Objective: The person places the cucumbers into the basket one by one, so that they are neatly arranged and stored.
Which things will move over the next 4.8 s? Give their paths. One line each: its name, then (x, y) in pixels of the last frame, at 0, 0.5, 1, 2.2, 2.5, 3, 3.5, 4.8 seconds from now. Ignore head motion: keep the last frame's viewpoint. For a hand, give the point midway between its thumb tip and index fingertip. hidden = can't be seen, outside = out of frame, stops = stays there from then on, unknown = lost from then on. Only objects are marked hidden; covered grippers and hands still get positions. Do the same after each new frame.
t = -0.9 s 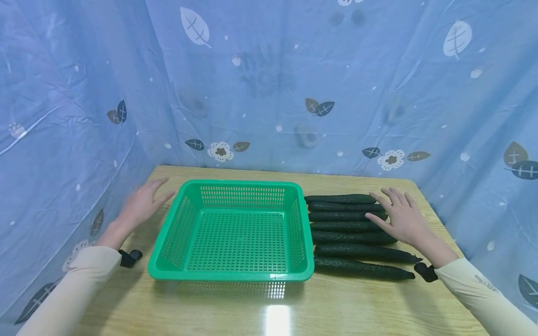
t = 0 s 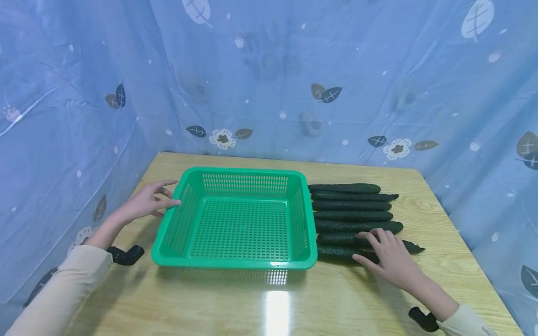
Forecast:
dark green cucumber: (365, 257) (365, 257) (365, 257) (381, 229) (374, 214) (344, 198) (318, 190) (256, 187)
right hand: (358, 249) (354, 260) (355, 259) (377, 230) (371, 216) (339, 199) (310, 189) (247, 185)

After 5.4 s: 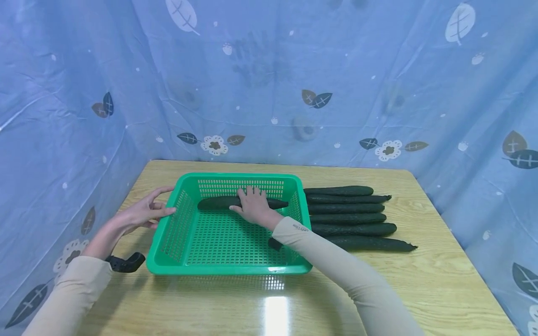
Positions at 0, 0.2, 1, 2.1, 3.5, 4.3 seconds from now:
right hand: (234, 200) (234, 203) (237, 207) (247, 202) (308, 207) (341, 227)

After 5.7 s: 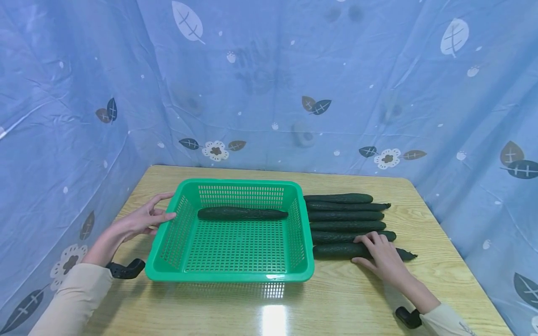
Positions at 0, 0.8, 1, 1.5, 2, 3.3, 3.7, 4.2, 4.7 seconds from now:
dark green cucumber: (364, 250) (364, 243) (364, 242) (365, 225) (354, 211) (294, 196) (274, 195) (249, 204) (243, 214)
right hand: (356, 253) (359, 245) (360, 243) (362, 225) (345, 212) (285, 195) (263, 195) (237, 203) (230, 211)

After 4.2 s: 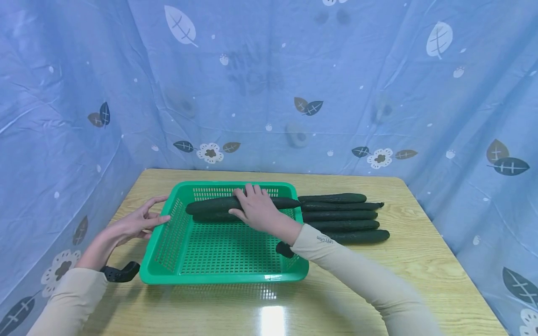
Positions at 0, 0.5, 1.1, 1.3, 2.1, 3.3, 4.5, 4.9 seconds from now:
dark green cucumber: (243, 204) (237, 215) (234, 220) (233, 221) (233, 227) stops
left hand: (166, 207) (167, 208) (167, 207) (167, 207) (166, 207) (164, 214) stops
right hand: (232, 204) (225, 212) (223, 218) (224, 222) (230, 224) (254, 203) (319, 223) (332, 234)

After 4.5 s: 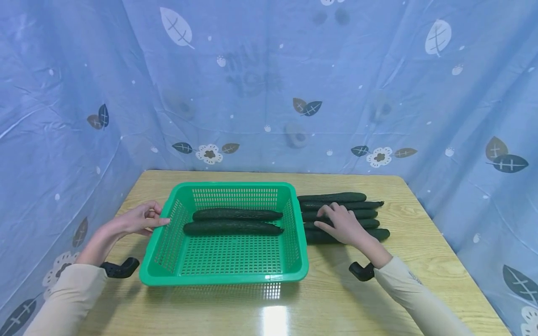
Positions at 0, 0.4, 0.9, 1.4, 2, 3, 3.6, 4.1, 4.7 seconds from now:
dark green cucumber: (344, 236) (344, 236) (345, 236) (345, 236) (344, 228) (360, 213) (353, 199) (324, 192) (280, 188)
right hand: (319, 222) (332, 234) (335, 240) (337, 239) (340, 230) (356, 214) (342, 200) (313, 192) (269, 190)

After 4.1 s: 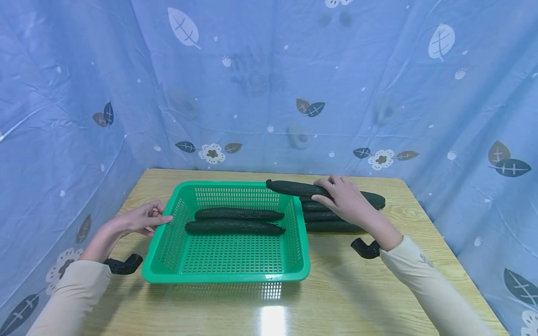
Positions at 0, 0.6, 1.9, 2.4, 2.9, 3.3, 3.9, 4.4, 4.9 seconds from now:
dark green cucumber: (326, 193) (282, 189) (234, 216) (233, 227) (235, 233) (236, 237) (236, 242) stops
right hand: (315, 193) (272, 190) (220, 216) (222, 228) (225, 236) (228, 239) (235, 234) (243, 223) (257, 221)

